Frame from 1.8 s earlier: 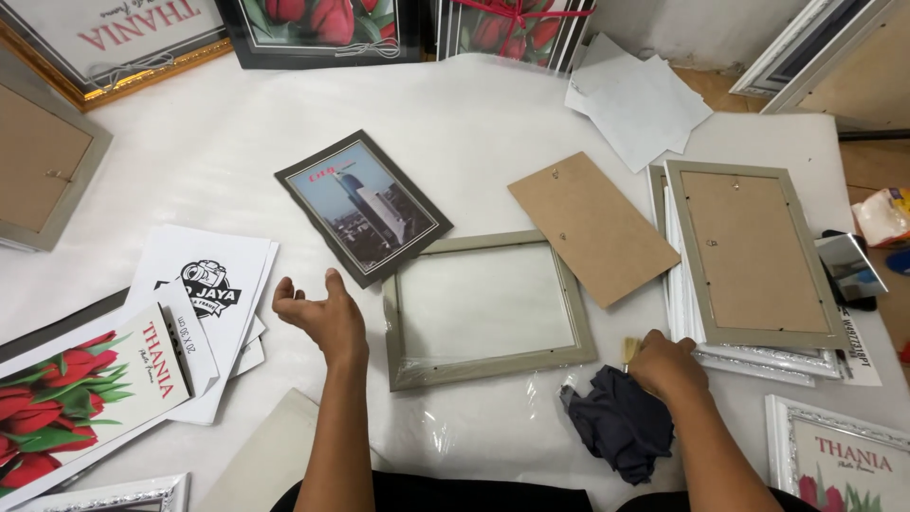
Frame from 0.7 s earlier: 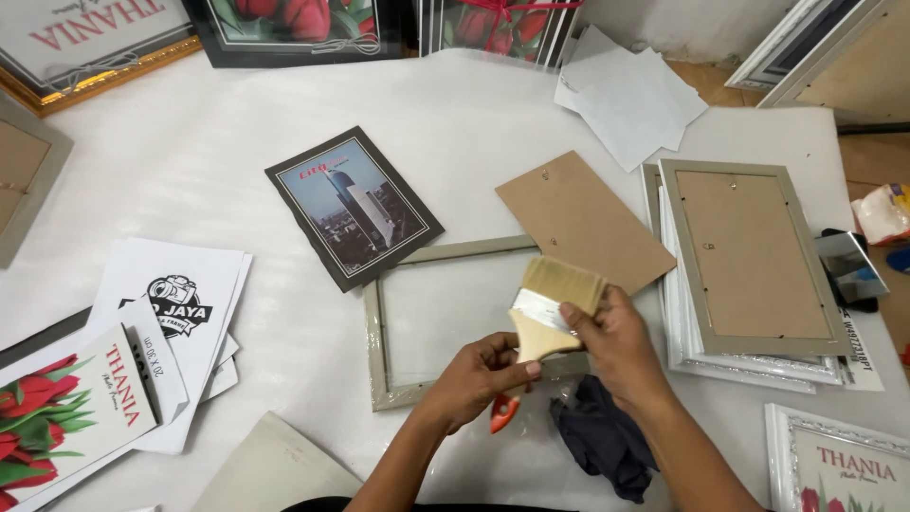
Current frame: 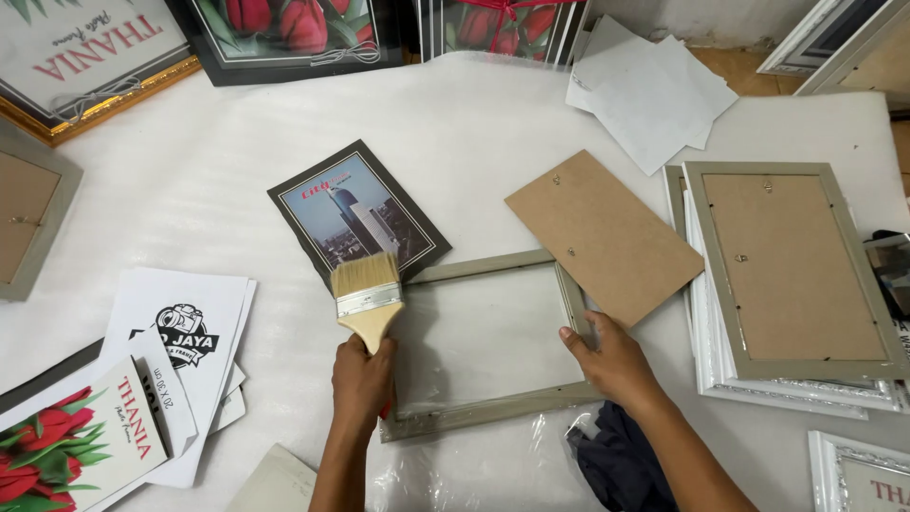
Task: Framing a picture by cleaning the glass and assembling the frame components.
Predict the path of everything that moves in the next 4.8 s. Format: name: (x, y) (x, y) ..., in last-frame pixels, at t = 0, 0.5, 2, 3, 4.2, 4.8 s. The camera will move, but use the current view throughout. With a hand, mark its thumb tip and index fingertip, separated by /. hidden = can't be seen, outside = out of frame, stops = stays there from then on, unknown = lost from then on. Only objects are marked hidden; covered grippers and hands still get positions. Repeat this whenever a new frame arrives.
wide paintbrush with orange handle tip: (370, 319) (375, 326) (477, 370) (547, 345) (558, 334) (488, 363)
gray-green picture frame with glass: (483, 341) (488, 362) (491, 355) (488, 354) (488, 358) (485, 362)
left hand: (388, 344)/(385, 349) (388, 355)/(376, 353) (424, 417)/(384, 378) (420, 407)/(378, 378) (414, 353)/(397, 340) (374, 326)/(364, 321)
right hand: (565, 333)/(591, 318) (567, 356)/(596, 336) (509, 351)/(499, 347) (558, 357)/(561, 338) (564, 331)/(561, 328) (491, 371)/(489, 354)

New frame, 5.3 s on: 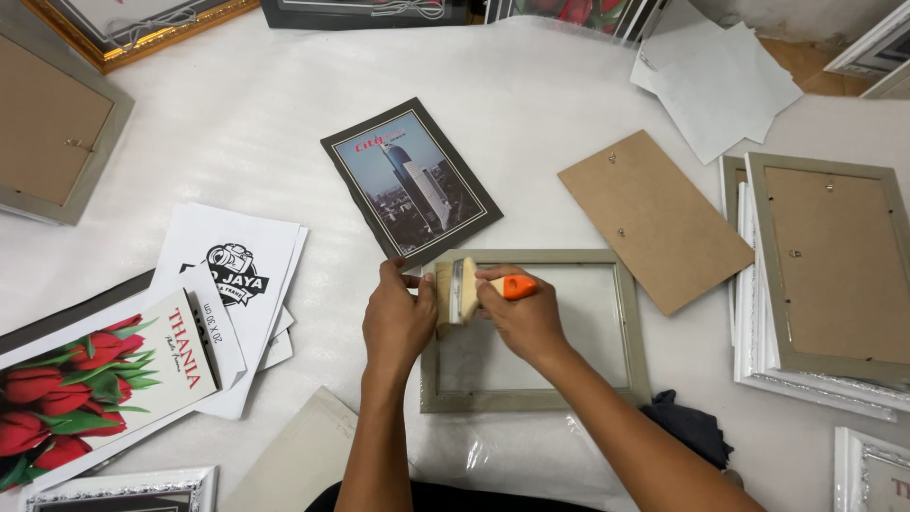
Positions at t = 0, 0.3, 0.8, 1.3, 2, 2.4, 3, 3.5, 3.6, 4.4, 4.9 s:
wide paintbrush with orange handle tip: (473, 289) (613, 293) (650, 311) (632, 338) (575, 317) (531, 318) (453, 295) (505, 298) (509, 292) (563, 335) (575, 328)
left hand: (426, 281)/(402, 266) (428, 279)/(391, 259) (440, 279)/(398, 255) (450, 284)/(410, 261) (527, 351)/(513, 286) (545, 326)/(530, 287) (470, 304)/(456, 283) (517, 303)/(502, 292) (516, 293)/(503, 283) (565, 370)/(554, 345) (446, 388)/(370, 315)
right hand: (476, 288)/(477, 277) (625, 289)/(624, 277) (658, 316)/(659, 308) (633, 321)/(637, 325) (571, 337)/(569, 320) (586, 361)/(568, 321) (565, 353)/(558, 314) (581, 395)/(589, 400) (574, 396)/(584, 396) (550, 366)/(544, 323) (562, 346)/(560, 312)

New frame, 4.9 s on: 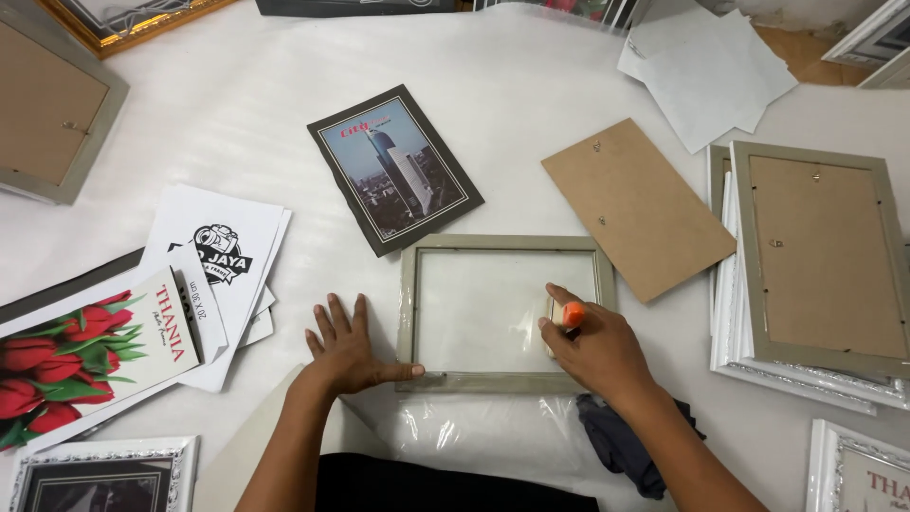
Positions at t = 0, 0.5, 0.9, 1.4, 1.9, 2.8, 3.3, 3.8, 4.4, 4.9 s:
wide paintbrush with orange handle tip: (560, 310) (539, 328) (461, 334) (577, 340) (477, 336) (580, 322) (626, 304) (591, 311) (454, 268) (609, 276)
left hand: (431, 368)/(360, 296) (431, 396)/(365, 291) (428, 397)/(365, 290) (429, 396)/(366, 289) stops
right hand: (546, 328)/(547, 295) (532, 330)/(523, 302) (463, 338)/(454, 305) (580, 347)/(565, 319) (476, 331)/(471, 306) (584, 323)/(573, 291) (610, 307)/(613, 284) (576, 315)/(574, 298) (454, 259)/(457, 244) (597, 276)/(597, 252)

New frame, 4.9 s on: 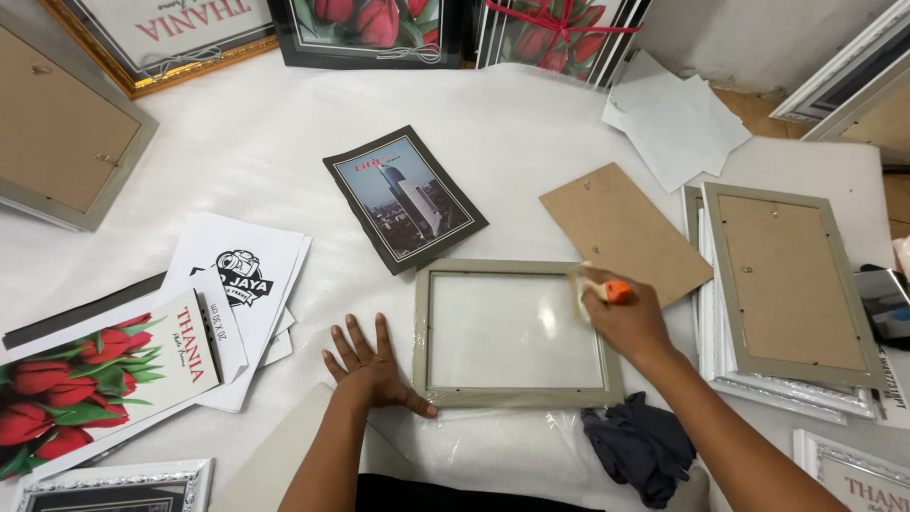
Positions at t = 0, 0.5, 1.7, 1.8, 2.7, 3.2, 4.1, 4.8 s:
wide paintbrush with orange handle tip: (594, 293) (528, 342) (550, 287) (592, 292) (715, 395) (708, 312) stops
city skyscraper print with black border: (405, 199) (405, 199) (405, 199) (405, 199) (405, 199) (405, 199) (416, 206) (530, 272)
left hand: (438, 413)/(375, 315) (438, 413)/(377, 313) (433, 413)/(375, 316) (433, 414)/(375, 316) (434, 415)/(375, 316) (429, 402)/(374, 316) (405, 252)/(414, 256) (554, 336)/(564, 348)
right hand: (583, 297)/(581, 277) (508, 351)/(500, 328) (539, 288)/(535, 271) (579, 295)/(574, 276) (655, 373)/(660, 355) (627, 328)/(644, 312) (585, 331)/(591, 315) (565, 323)/(554, 330)

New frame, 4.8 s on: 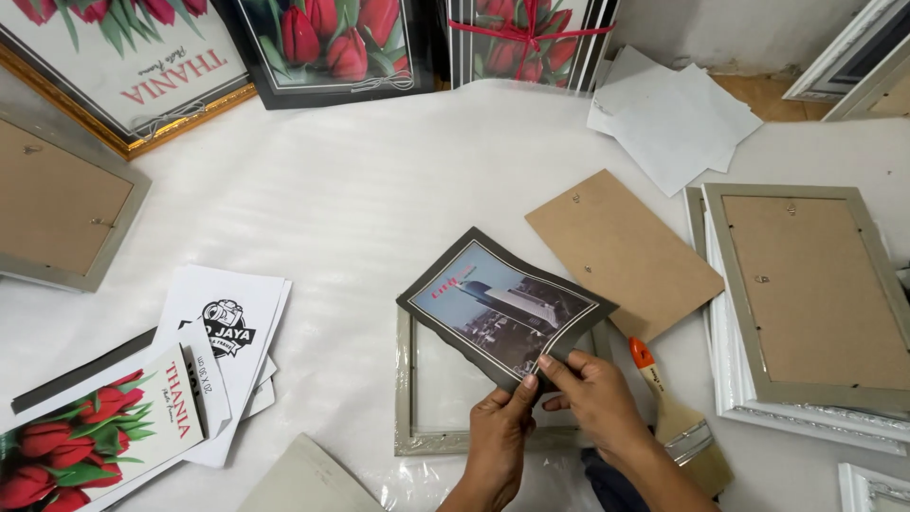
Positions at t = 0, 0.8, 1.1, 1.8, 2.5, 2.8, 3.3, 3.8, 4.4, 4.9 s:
city skyscraper print with black border: (505, 309) (482, 319) (478, 319) (526, 335) (509, 389) (502, 377) stops
clear plastic wrap: (434, 481) (434, 481) (434, 481) (434, 481) (434, 481) (434, 481) (434, 481) (434, 481) (434, 481) (479, 489)
left hand: (531, 381)/(544, 392) (419, 341)/(426, 339) (363, 328)/(372, 331) (390, 361)/(393, 360) (394, 352)/(420, 326) (485, 405)/(466, 350) (501, 421)/(467, 339) (495, 420)/(466, 349) (497, 411)/(461, 341) (460, 360)/(422, 319)
right hand: (543, 365)/(533, 372) (555, 376)/(559, 391) (564, 376)/(568, 391) (623, 371)/(614, 332) (579, 363)/(578, 334) (556, 381)/(562, 338) (564, 412)/(558, 373) (559, 422)/(554, 364) (553, 417)/(551, 393) outside/(494, 498)

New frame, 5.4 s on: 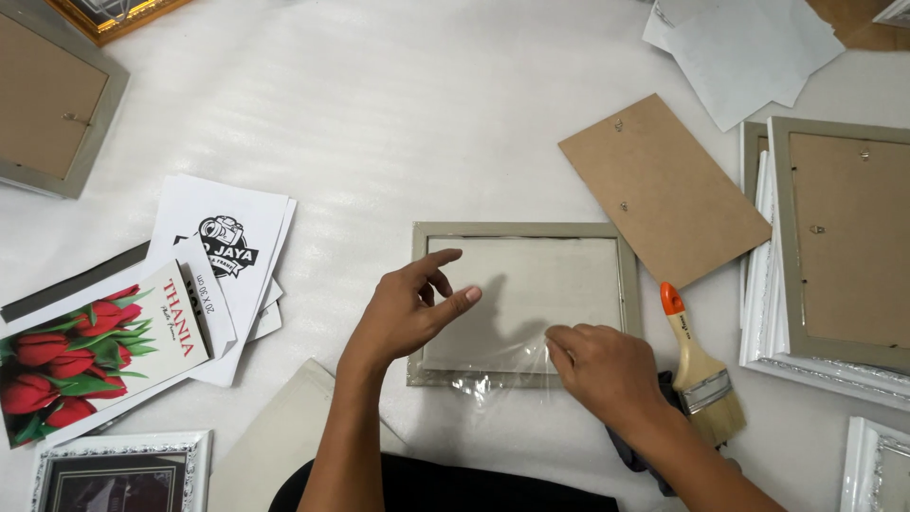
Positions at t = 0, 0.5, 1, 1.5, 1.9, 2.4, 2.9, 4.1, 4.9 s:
clear plastic wrap: (505, 373) (539, 330) (535, 310) (532, 317) (531, 310) (535, 323) (568, 356) (494, 353) (520, 433)
left hand: (481, 294)/(455, 259) (522, 346)/(497, 267) (520, 349)/(534, 321) (506, 329)/(499, 279) (556, 354)/(545, 317) (541, 328)/(526, 288) (556, 371)/(543, 345) (479, 291)/(476, 268) (497, 354)/(485, 275)
right hand: (558, 344)/(555, 339) (577, 311)/(579, 276) (559, 374)/(547, 330) (562, 367)/(568, 316) (555, 364)/(562, 309) (584, 326)/(601, 284) (608, 289)/(599, 278) (524, 408)/(515, 361) (604, 364)/(583, 324)

